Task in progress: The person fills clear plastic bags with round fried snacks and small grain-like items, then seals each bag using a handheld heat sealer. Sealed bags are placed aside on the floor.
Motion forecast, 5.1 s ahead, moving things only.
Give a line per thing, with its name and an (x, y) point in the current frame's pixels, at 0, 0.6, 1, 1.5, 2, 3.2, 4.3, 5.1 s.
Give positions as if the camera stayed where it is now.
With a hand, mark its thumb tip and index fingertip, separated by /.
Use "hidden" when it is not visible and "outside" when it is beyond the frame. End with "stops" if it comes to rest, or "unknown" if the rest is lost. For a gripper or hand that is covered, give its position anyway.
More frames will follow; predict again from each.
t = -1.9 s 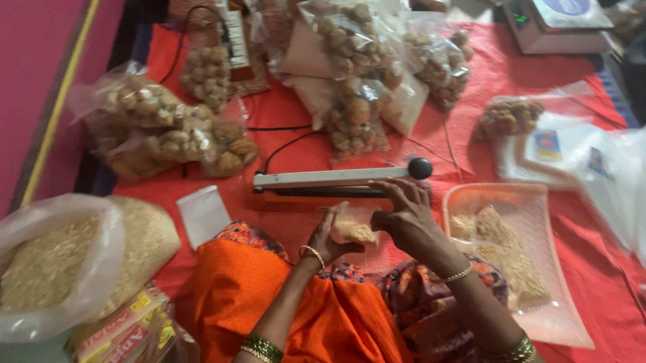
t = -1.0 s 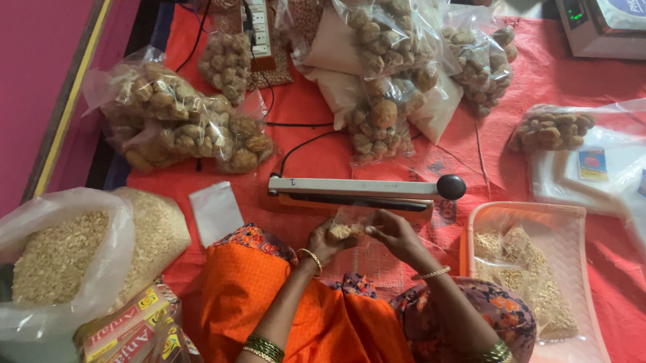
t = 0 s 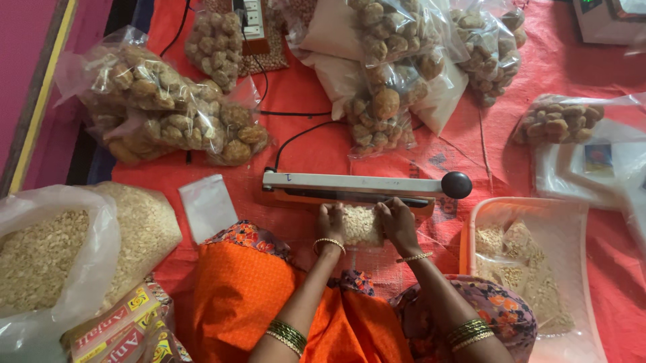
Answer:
small clear grain packet: (359, 223) (359, 222) (360, 222) (360, 222) (360, 217) (343, 238) (350, 254) (350, 254)
small clear grain packet: hidden hidden hidden hidden hidden hidden (504, 284) (377, 232)
left hand: (341, 199)/(339, 207) (339, 200)/(337, 209) (342, 202)/(340, 206) (358, 215)/(352, 209) (359, 211)/(348, 202) (332, 246)/(321, 225) (310, 240)/(297, 225) (383, 261)/(378, 208)
right hand: (379, 203)/(380, 210) (449, 185)/(453, 174) (427, 186)/(430, 184) (426, 182)/(427, 179) (444, 173)/(453, 159) (407, 356)/(412, 334) (501, 279)/(516, 276) (406, 225)/(404, 220)

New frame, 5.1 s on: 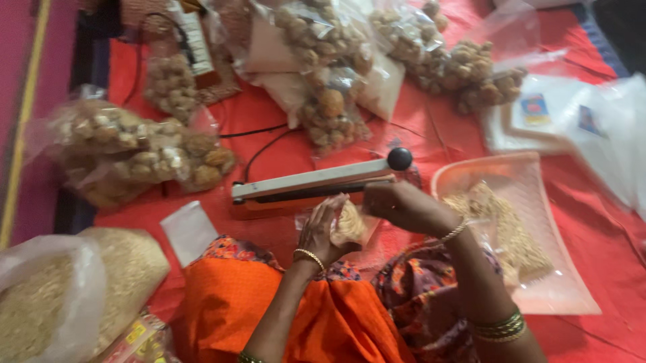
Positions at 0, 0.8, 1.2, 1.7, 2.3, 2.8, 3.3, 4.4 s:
small clear grain packet: (349, 222) (326, 221) (332, 226) (336, 221) (339, 221) (342, 221) (335, 210) (340, 230)
left hand: (362, 249)/(346, 200) (339, 232)/(325, 223) (314, 214)/(318, 220) (312, 201)/(315, 209) (311, 199)/(314, 203) (333, 209)/(331, 212) (344, 216)/(335, 215) (343, 247)/(337, 223)
right hand: (372, 208)/(370, 204) (343, 211)/(342, 210) (346, 210)/(343, 215) (375, 187)/(376, 193) (386, 171)/(391, 166) (383, 179)/(385, 166) (380, 174)/(380, 157) (357, 215)/(355, 202)

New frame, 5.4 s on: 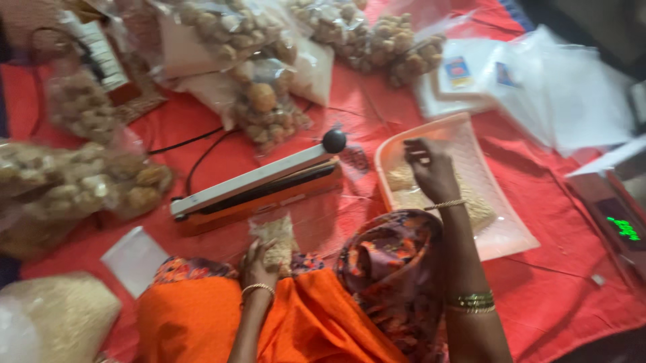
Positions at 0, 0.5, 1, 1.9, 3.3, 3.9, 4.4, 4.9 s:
small clear grain packet: (276, 238) (274, 237) (257, 250) stops
small clear grain packet: hidden (426, 165) (362, 189) (261, 225) (276, 212) (278, 210) (275, 208) (282, 231)
left hand: (277, 264)/(271, 240) (277, 265)/(271, 246) (312, 244)/(289, 204) (309, 238)/(301, 222) (268, 191)/(272, 200) (293, 208)/(288, 209) (290, 196)/(287, 198) (305, 229)/(295, 214)
right hand: (405, 159)/(404, 145) (426, 170)/(431, 168) (377, 173)/(376, 169) (315, 215)/(306, 209) (334, 151)/(338, 143) (326, 155)/(329, 153) (314, 144)/(305, 126) (312, 195)/(312, 185)

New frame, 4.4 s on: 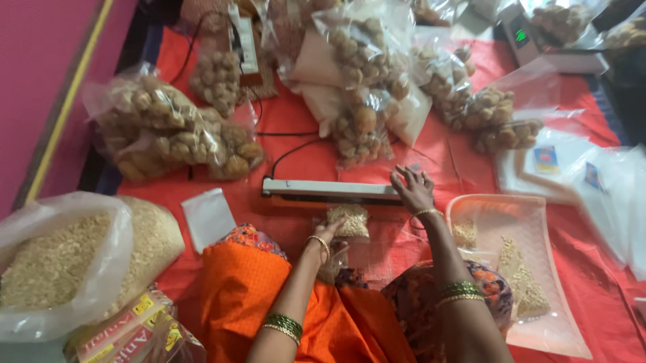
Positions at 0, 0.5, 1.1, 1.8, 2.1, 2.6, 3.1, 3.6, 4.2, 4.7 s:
small clear grain packet: (348, 221) (358, 243) (347, 247) (338, 246) stops
small clear grain packet: hidden hidden hidden (490, 303) (523, 301) (338, 229) (343, 236) (351, 238) stops
left hand: (347, 216)/(340, 217) (350, 251)/(344, 235) (314, 251)/(305, 230) (303, 254)/(299, 237) (320, 258)/(315, 245) (357, 244)/(333, 219) (347, 243)/(343, 236) (334, 218)/(337, 221) (334, 212)/(329, 222) (334, 209)/(332, 216)
right hand: (389, 178)/(387, 160) (373, 223)/(376, 213) (365, 227)/(371, 212) (506, 306)/(508, 299) (537, 292)/(539, 295) (355, 228)/(361, 220) (360, 226)/(357, 228) (364, 218)/(363, 223) (364, 214)/(362, 224) (412, 189)/(418, 181)

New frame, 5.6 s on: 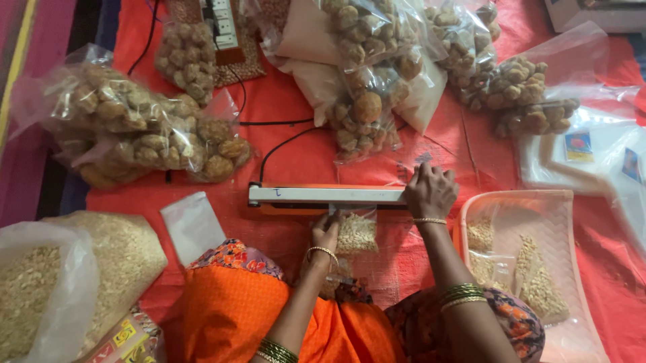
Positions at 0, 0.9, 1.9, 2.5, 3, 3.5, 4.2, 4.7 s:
small clear grain packet: (356, 233) (359, 235) (359, 257) (355, 257) (348, 262) (336, 223) (336, 224) (336, 233)
left hand: (342, 207)/(345, 211) (364, 246)/(356, 230) (364, 269)/(364, 248) (361, 268)/(362, 247) (350, 269)/(350, 245) (338, 220)/(335, 204) (334, 219)/(337, 214) (330, 231)/(329, 222)
right hand: (416, 167)/(421, 172) (398, 213)/(397, 203) (376, 244)/(375, 237) (375, 245)/(380, 227) (385, 238)/(393, 225) (401, 234)/(408, 226) (425, 171)/(432, 172) (411, 164)/(432, 166)

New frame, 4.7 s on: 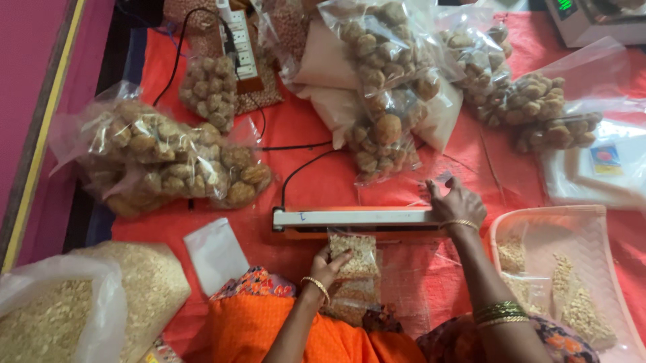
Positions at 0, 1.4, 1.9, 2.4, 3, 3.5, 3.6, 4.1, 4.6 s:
small clear grain packet: (354, 255) (362, 260) (355, 246) (356, 269) (349, 276) (359, 285) (360, 285) (375, 280) (382, 283)
left hand: (349, 253)/(347, 243) (367, 278)/(366, 258) (359, 255)/(361, 245) (345, 242)/(345, 242) (340, 244)/(334, 236) (356, 257)/(351, 245) (361, 258)/(356, 245) (385, 264)/(381, 250) (385, 266)/(384, 260)
right hand: (428, 183)/(449, 183) (379, 249)/(381, 240) (375, 258)/(373, 257) (390, 250)/(391, 251) (371, 271)/(373, 261) (377, 272)/(378, 259) (379, 272)/(380, 260) (396, 271)/(397, 261) (399, 271)/(399, 262)

